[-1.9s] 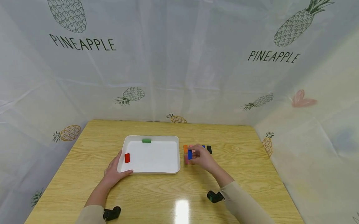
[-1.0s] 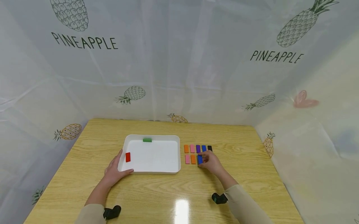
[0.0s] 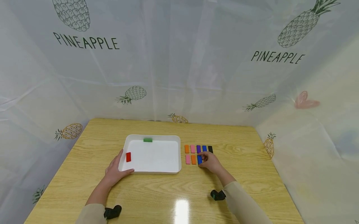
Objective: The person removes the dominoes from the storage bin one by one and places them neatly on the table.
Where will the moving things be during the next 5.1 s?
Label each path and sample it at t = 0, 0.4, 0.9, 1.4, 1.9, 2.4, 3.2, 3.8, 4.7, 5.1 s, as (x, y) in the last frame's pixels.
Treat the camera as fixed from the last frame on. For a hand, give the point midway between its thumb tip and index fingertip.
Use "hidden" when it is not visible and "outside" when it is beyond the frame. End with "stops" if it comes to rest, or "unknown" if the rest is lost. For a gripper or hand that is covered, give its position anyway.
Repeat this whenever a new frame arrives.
green domino: (148, 140) (148, 140) (148, 140) (148, 140) (148, 140) (148, 140) (146, 140) (147, 146) (151, 152) (151, 153)
right hand: (199, 163) (199, 163) (198, 160) (180, 156) (160, 155) (149, 151) (142, 147) (143, 152) (147, 156) (148, 157)

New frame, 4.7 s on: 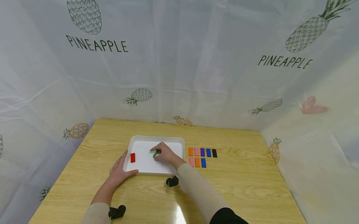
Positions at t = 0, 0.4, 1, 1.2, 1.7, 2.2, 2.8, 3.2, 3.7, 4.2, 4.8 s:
green domino: (155, 154) (155, 154) (157, 156) (158, 157) (160, 157) (164, 162) (174, 165) (183, 165) (191, 167) (199, 168) (210, 164)
right hand: (151, 157) (153, 158) (154, 159) (155, 160) (158, 160) (163, 164) (173, 167) (182, 166) (191, 166) (200, 171) (211, 167)

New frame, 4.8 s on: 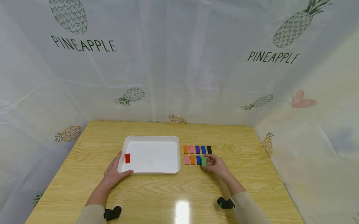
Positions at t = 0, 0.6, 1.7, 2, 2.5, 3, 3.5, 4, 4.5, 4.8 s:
right hand: (205, 164) (206, 162) (206, 162) (206, 162) (203, 159) (188, 162) (173, 165) (160, 165) (149, 165) (142, 165)

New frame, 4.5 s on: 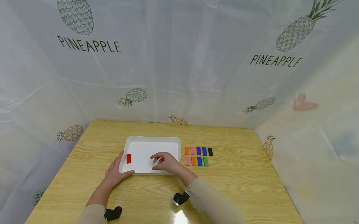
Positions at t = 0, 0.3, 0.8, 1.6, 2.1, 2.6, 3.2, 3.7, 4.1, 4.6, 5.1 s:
red domino: (129, 158) (129, 158) (129, 158) (129, 158) (129, 158) (129, 159) (130, 158) (134, 156) (140, 154) (148, 154) (156, 153)
right hand: (150, 166) (144, 165) (137, 162) (130, 161) (129, 161) (128, 161) (129, 161) (133, 159) (139, 157) (147, 156) (155, 155)

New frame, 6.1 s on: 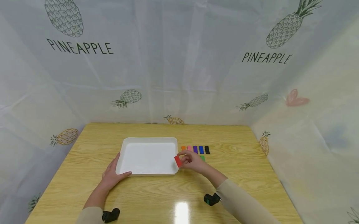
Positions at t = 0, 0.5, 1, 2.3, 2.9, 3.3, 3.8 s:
red domino: (178, 161) (194, 162) (206, 159) (208, 160) stops
right hand: (179, 163) (197, 163) (209, 161) (211, 162) stops

